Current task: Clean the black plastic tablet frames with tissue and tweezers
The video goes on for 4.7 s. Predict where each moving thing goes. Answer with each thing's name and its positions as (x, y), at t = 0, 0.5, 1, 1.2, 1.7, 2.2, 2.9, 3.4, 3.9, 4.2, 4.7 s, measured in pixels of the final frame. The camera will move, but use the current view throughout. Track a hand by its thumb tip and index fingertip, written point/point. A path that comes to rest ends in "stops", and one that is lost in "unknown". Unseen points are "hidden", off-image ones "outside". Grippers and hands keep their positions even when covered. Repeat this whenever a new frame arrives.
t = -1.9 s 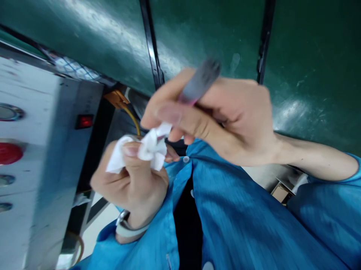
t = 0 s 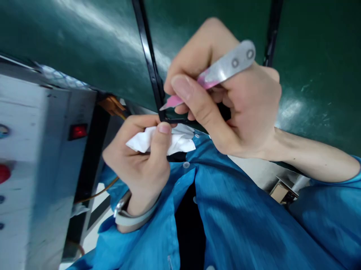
black plastic tablet frame: (209, 34) (209, 34) (209, 34) (209, 34) (209, 34) (194, 83) (208, 116) (203, 107) stops
white tissue: (161, 140) (160, 147) (155, 144) (155, 142) (165, 148) (151, 138) (172, 159) (126, 153) (104, 175) (132, 162) (129, 158)
pink and silver tweezers: (209, 77) (218, 104) (225, 127) (217, 80) (215, 77) (209, 140) (323, 10) hidden (180, 175) (180, 166) (181, 152)
left hand: (165, 122)/(169, 122) (171, 128)/(172, 137) (162, 122)/(168, 137) (167, 113)/(166, 138) (172, 134)/(176, 140) (148, 119)/(162, 143) (178, 145)/(172, 168) (116, 151)/(117, 140) (103, 165)/(120, 154) (123, 157)/(119, 140) (114, 151)/(121, 146)

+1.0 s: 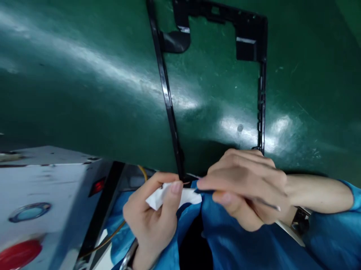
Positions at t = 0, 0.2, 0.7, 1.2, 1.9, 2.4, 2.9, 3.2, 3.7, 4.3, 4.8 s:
black plastic tablet frame: (214, 90) (214, 90) (214, 90) (201, 134) (216, 165) (216, 171) stops
white tissue: (173, 197) (171, 194) (179, 196) (165, 187) (183, 202) (143, 205) (142, 250) (158, 225) (158, 224) (170, 216) (166, 220)
pink and silver tweezers: (237, 195) (230, 168) (227, 163) (223, 199) (292, 119) (211, 194) (202, 235) (201, 226) (200, 212) (201, 209) (202, 206)
left hand: (179, 177)/(181, 185) (182, 167)/(179, 185) (186, 185)/(186, 183) (166, 175)/(173, 186) (189, 189)/(183, 209) (135, 206)/(135, 193) (148, 246)/(149, 220) (153, 225)/(143, 199) (145, 219)/(147, 209) (178, 213)/(184, 220) (164, 210)/(152, 206)
right hand: (212, 203)/(193, 190) (211, 174)/(199, 177) (213, 172)/(197, 171) (216, 207)/(211, 213) (301, 110)/(255, 122) (235, 212)/(194, 204) (191, 239)/(158, 207) (191, 214)/(197, 216) (209, 197)/(160, 191) (185, 221)/(166, 229) (171, 244)/(166, 217)

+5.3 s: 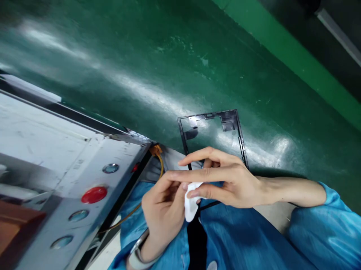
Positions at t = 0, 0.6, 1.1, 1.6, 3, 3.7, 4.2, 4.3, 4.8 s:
black plastic tablet frame: (214, 156) (222, 145) (225, 134) (219, 140) (214, 151) (212, 159) stops
white tissue: (192, 200) (219, 133) (219, 134) (190, 123) (182, 127) (186, 130) (194, 132) (191, 131) (193, 136)
pink and silver tweezers: hidden hidden (237, 118) (214, 110) (211, 115) (211, 120) (216, 121) stops
left hand: (191, 176)/(191, 183) (212, 161)/(200, 140) (198, 149)/(175, 120) (201, 150)/(180, 124) (190, 150)/(184, 124) (189, 157)/(185, 133) (189, 160)/(188, 136) stops
right hand: (189, 198)/(173, 183) (218, 124)/(206, 121) (207, 133)/(206, 130) (189, 116)/(187, 123) (185, 118)/(192, 130) (192, 123)/(193, 134) (190, 121)/(191, 124) (190, 123)/(191, 125) (190, 124)/(191, 127)

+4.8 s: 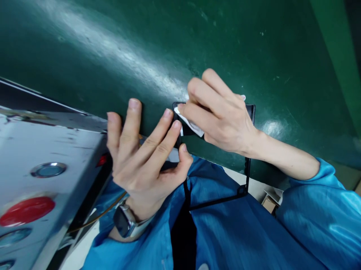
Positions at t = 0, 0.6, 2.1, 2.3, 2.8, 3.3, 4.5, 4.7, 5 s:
right hand: (187, 106)/(186, 110) (190, 104)/(187, 109) (190, 104)/(187, 111) (190, 101)/(189, 111) (192, 101)/(191, 113) (192, 100)/(192, 111) (193, 97)/(192, 114) (191, 98)/(193, 114) (197, 99)/(193, 112)

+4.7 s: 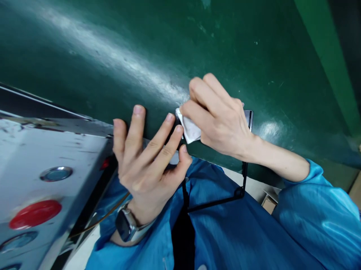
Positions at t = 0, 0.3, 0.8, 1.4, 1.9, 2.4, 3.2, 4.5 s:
white tissue: (190, 128) (194, 129) (193, 127) (187, 126) (191, 137) (191, 134) (192, 133) (193, 125)
left hand: (181, 152)/(190, 129) (180, 152)/(190, 128) (180, 154)/(190, 128) (179, 154)/(187, 126) (179, 151)/(187, 128) (178, 152)/(188, 129) (178, 152)/(188, 129) (175, 147)/(179, 125)
right hand: (192, 104)/(193, 118) (197, 105)/(193, 116) (198, 101)/(194, 113) (187, 98)/(188, 113) (190, 112)/(186, 121) (190, 113)/(185, 117) (190, 115)/(186, 119) (199, 101)/(190, 109)

